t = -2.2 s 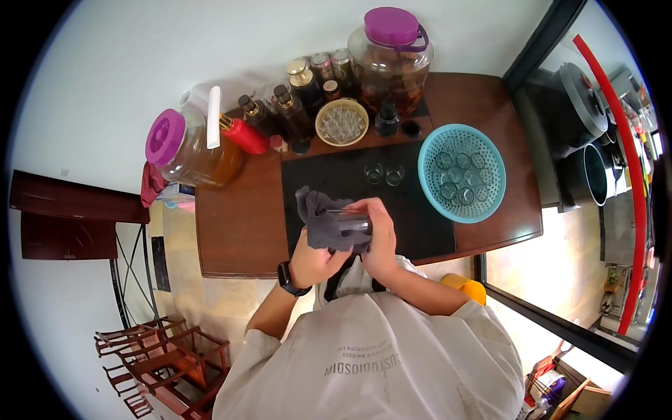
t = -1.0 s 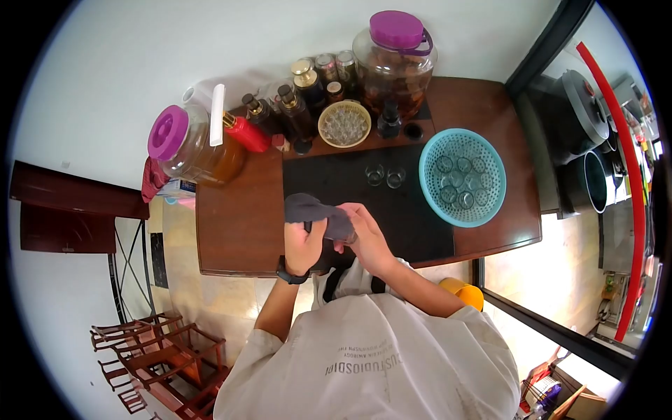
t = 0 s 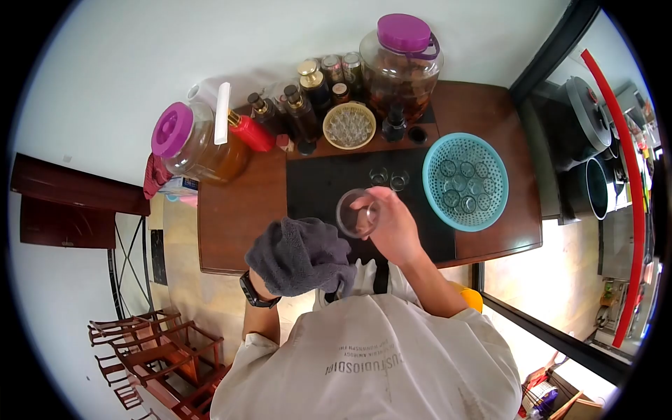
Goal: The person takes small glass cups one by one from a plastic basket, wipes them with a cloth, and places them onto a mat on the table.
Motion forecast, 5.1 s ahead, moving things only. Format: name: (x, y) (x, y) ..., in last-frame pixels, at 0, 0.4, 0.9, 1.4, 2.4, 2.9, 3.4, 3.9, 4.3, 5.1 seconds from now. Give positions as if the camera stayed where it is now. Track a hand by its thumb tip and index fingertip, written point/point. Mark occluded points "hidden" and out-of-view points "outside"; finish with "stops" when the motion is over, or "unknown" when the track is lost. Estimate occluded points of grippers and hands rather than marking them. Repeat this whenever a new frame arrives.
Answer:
dark gray cloth: (299, 255) (311, 209) (308, 201) (320, 233) (331, 225) (337, 215) (327, 217) (342, 219) (330, 215) (336, 219)
small clear glass cup: (358, 213) (350, 218) (346, 224) (364, 217) hidden hidden (347, 235) hidden hidden hidden
left hand: (332, 268)/(317, 236) (333, 229)/(328, 205) (313, 206)/(313, 189) (337, 261)/(338, 235) (339, 241)/(330, 214) (336, 223)/(329, 209) (323, 211)/(321, 210) (356, 231)/(347, 211) (330, 212)/(323, 211) (341, 232)/(330, 227)
right hand: (396, 194)/(367, 192) (347, 227)/(346, 212) (339, 243)/(343, 210) (349, 237)/(367, 185) (346, 243)/(349, 209) (351, 235)/(361, 194) (332, 253)/(349, 210) (365, 218)/(356, 200) (346, 231)/(345, 214) (359, 220)/(352, 219)

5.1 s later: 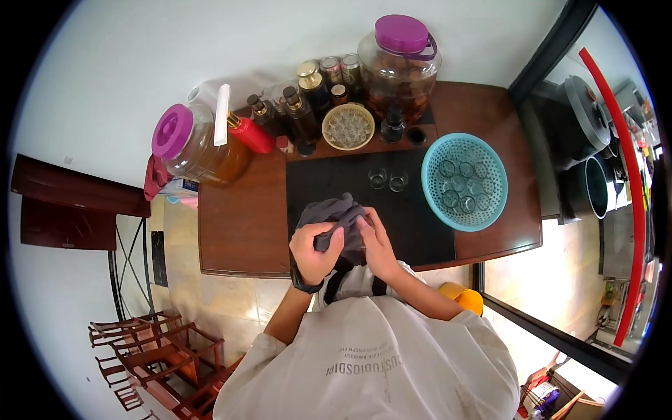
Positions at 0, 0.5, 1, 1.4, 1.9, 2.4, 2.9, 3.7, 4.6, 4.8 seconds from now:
dark gray cloth: (334, 218) (350, 227) (342, 204) (343, 201) (359, 206) (336, 234) (324, 234) (326, 237) (329, 247) (330, 245)
small clear glass cup: hidden (365, 243) (329, 251) (339, 246) (328, 240) (416, 204) (410, 197) stops
small clear glass cup: (449, 198) (449, 198) (449, 198) (449, 198) (449, 198) (449, 198) (449, 198) (450, 198) (366, 226) (361, 224)
left hand: (339, 232)/(329, 226) (346, 236)/(348, 229) (314, 203)/(330, 200) (321, 207)/(340, 199) (323, 218)/(344, 208) (309, 230)/(328, 217) (323, 240)/(331, 222) (356, 249)/(357, 218) (345, 242)/(339, 225) (358, 243)/(353, 221)
right hand: (357, 220)/(350, 219) (370, 213)/(351, 217) (334, 234)/(328, 221) (347, 227)/(334, 215) (317, 248)/(315, 218) (414, 206)/(420, 193) (402, 208)/(403, 189) (446, 202)/(460, 193) (349, 229)/(363, 211) (351, 224)/(362, 209)

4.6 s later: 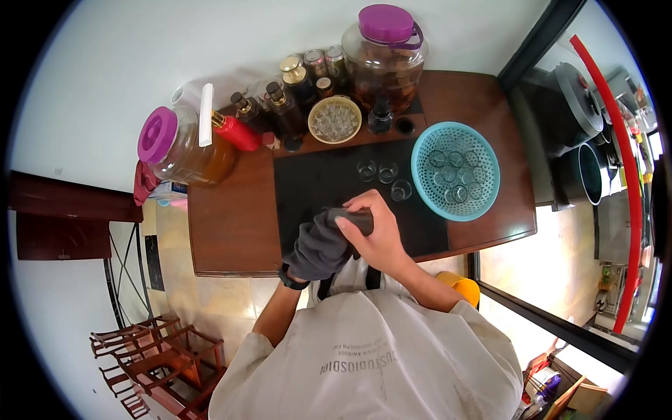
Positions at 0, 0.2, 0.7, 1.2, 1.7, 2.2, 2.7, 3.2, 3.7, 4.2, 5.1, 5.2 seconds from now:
small clear glass cup: (355, 222) (350, 220) (336, 216) (343, 221) (345, 220) (350, 218) (351, 217) (349, 225) (347, 229) (347, 235) (345, 234) (341, 233)
left hand: (336, 237)/(329, 221) (348, 239)/(342, 217) (343, 238)/(337, 219) (348, 240)/(346, 223) (350, 239)/(350, 223) (354, 241)/(354, 221) (356, 248)/(348, 223) (349, 243)/(349, 225) (350, 243)/(351, 233) (348, 253)/(353, 233) (345, 248)/(339, 218) (344, 245)/(335, 214)
right hand: (338, 226)/(351, 207) (339, 220)/(350, 205) (344, 215)/(345, 203) (350, 208)/(349, 205) (353, 202)/(345, 212) (366, 201)/(351, 214) (366, 202)/(349, 213) (349, 215)/(346, 215) (350, 221)/(346, 220) (362, 218)/(345, 230) (336, 250)/(345, 219) (333, 250)/(343, 219)

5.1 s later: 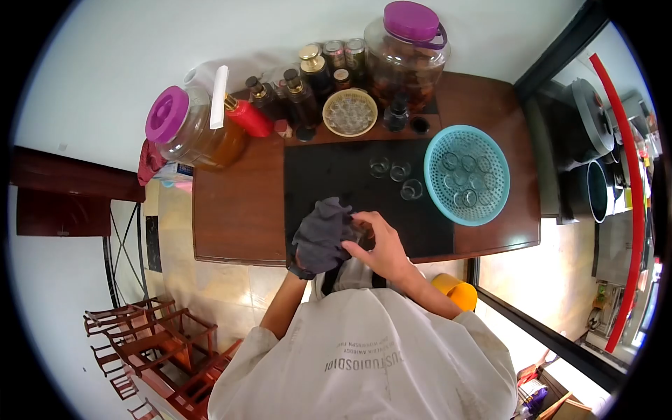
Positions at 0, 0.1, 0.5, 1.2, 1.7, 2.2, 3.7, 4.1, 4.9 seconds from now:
dark gray cloth: (321, 235) (320, 233) (306, 228) (312, 239) (320, 237) (316, 233) (297, 230) (301, 233) (309, 228)
small clear glass cup: (358, 230) (355, 228) (334, 227) (343, 239) (351, 225) (346, 233) (371, 216) (379, 208) (380, 205)
left hand: (354, 244)/(350, 212) (354, 240)/(347, 208) (340, 224)/(328, 195) (345, 243)/(338, 212) (354, 237)/(350, 211) (352, 230)/(347, 204) (299, 208)/(302, 196) (319, 218)/(309, 199) (331, 216)/(319, 197)
right hand: (346, 245)/(357, 214) (343, 245)/(355, 213) (342, 240)/(344, 222) (340, 250)/(337, 223) (348, 231)/(350, 217) (334, 245)/(351, 215) (376, 229)/(373, 205) (386, 222)/(377, 202) (461, 208)/(466, 203)

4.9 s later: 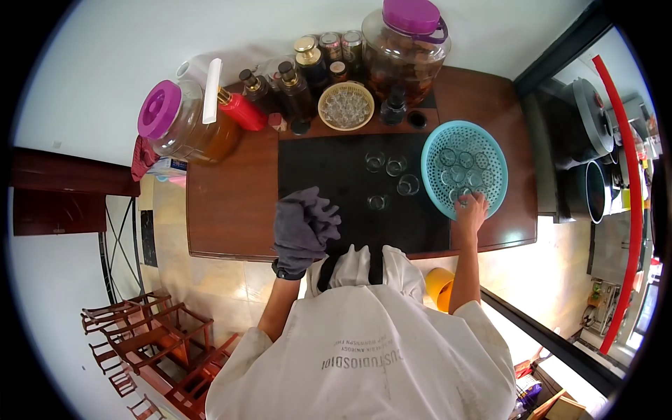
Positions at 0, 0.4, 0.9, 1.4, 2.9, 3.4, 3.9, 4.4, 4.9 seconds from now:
dark gray cloth: (303, 226) (301, 229) (312, 229) (321, 244) (316, 246) stops
small clear glass cup: (465, 196) (467, 200) (413, 201) (362, 231) (354, 238) (345, 226) (345, 237) (347, 235) (345, 229)
left hand: (326, 214)/(313, 195) (299, 206)/(310, 197) (337, 222)/(342, 202) (344, 233)/(345, 213) (344, 251)/(349, 228) (342, 245)/(349, 231) (342, 247)/(338, 226) (347, 242)/(341, 225) (345, 241)/(347, 234)
right hand: (458, 204)/(463, 199) (456, 196)/(460, 197) (427, 184)/(414, 170) (355, 243)/(356, 206) (351, 254)/(352, 217) (350, 234)/(352, 212) (342, 244)/(347, 214) (342, 236)/(352, 210) (349, 221)/(347, 215)

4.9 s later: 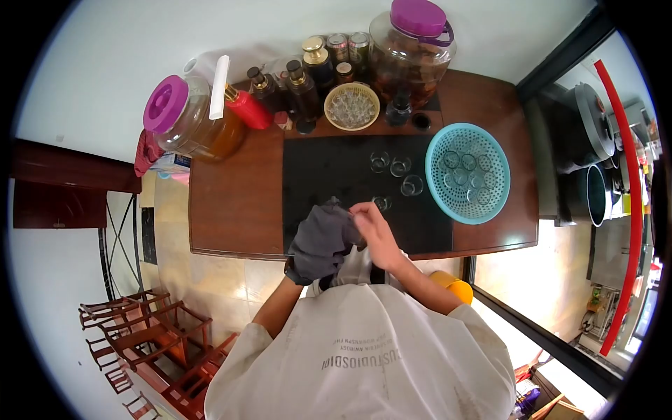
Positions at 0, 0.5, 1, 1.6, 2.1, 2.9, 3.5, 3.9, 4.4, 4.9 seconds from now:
dark gray cloth: (321, 240) (319, 235) (318, 229) (321, 232) (320, 233) (315, 230) stops
left hand: (350, 238)/(353, 232) (352, 234)/(359, 230) (352, 236)/(359, 226) (352, 232)/(353, 224) (352, 246)/(352, 235) (351, 233)/(342, 208) (349, 242)/(343, 212) (340, 227)/(341, 215) (358, 223)/(364, 204) (345, 218)/(342, 202)
right hand: (356, 218)/(353, 212) (357, 218)/(353, 207) (346, 234)/(356, 203) (348, 240)/(359, 207) (350, 230)/(345, 216) (343, 241)/(346, 211) (360, 219)/(340, 228) (377, 214)/(354, 217) (360, 236)/(365, 199) (354, 227)/(349, 218)

